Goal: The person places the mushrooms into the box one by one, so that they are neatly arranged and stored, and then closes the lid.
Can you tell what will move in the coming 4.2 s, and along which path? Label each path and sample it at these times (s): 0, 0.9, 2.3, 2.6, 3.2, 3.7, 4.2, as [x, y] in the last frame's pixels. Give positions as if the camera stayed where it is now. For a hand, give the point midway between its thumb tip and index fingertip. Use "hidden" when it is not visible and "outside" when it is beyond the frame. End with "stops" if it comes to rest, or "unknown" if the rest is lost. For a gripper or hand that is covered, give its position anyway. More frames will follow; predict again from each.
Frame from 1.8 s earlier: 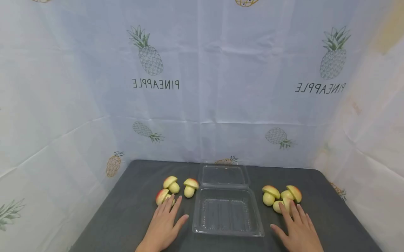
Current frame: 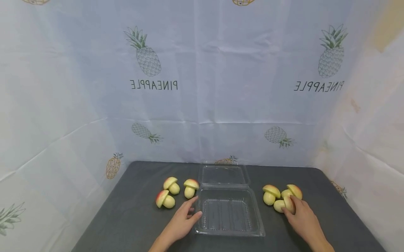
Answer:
yellow mushroom with red cap: [284, 205] [285, 207] [268, 198] [260, 196] [245, 194] [233, 196] [223, 197]
right hand: [288, 204] [288, 203] [269, 193] [261, 191] [245, 189] [231, 191] [222, 193]

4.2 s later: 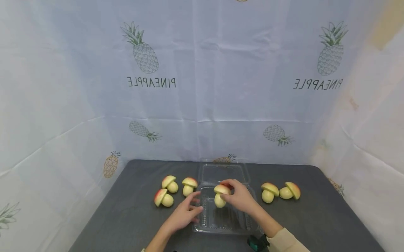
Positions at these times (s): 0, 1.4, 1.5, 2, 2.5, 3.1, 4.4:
yellow mushroom with red cap: [222, 195] [208, 200] stops
right hand: [220, 192] [212, 200] [213, 199] [222, 198] [238, 192] [260, 187] [268, 188]

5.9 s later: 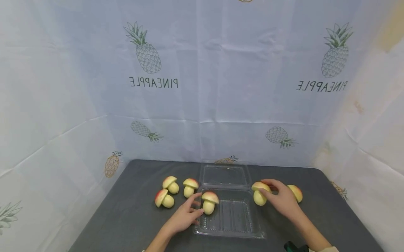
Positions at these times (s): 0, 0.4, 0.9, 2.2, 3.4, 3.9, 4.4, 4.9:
yellow mushroom with red cap: [261, 193] [253, 194] [242, 197] [227, 204] stops
right hand: [261, 187] [253, 188] [241, 191] [225, 201] [240, 197] [255, 197] [272, 194] [287, 189]

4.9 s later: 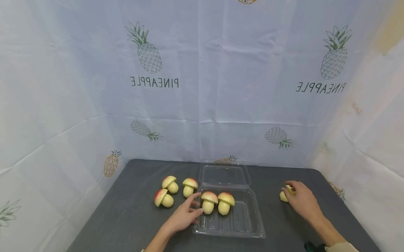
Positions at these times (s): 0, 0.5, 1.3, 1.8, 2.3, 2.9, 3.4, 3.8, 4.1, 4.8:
yellow mushroom with red cap: [288, 194] [290, 194] [289, 195] [279, 197] [270, 197] [262, 194] [252, 198] [245, 200] [242, 202] [240, 204]
right hand: [286, 189] [293, 187] [291, 189] [281, 192] [272, 192] [262, 189] [250, 192] [242, 196] [238, 199] [238, 203]

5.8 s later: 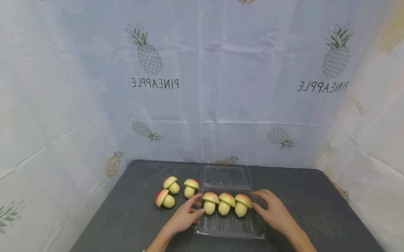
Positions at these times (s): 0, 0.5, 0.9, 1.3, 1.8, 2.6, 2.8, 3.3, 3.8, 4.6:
yellow mushroom with red cap: [165, 199] [165, 199] [165, 199] [165, 199] [165, 199] [165, 199] [165, 199] [166, 199] [167, 200] [179, 200]
left hand: [203, 205] [203, 205] [203, 205] [202, 204] [190, 203] [170, 189] [168, 190] [165, 195] [166, 195] [180, 194]
right hand: [253, 202] [254, 207] [254, 211] stops

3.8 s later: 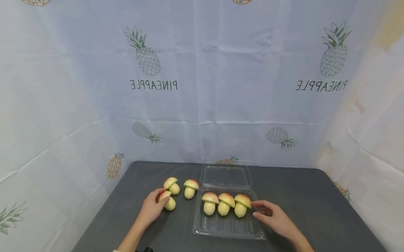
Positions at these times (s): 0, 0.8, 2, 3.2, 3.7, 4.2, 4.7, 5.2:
yellow mushroom with red cap: [167, 200] [178, 201] [203, 202] [231, 212] [240, 218] [245, 222] stops
left hand: [166, 196] [180, 195] [206, 197] [236, 209] [245, 217] [252, 223] [251, 222] [243, 219]

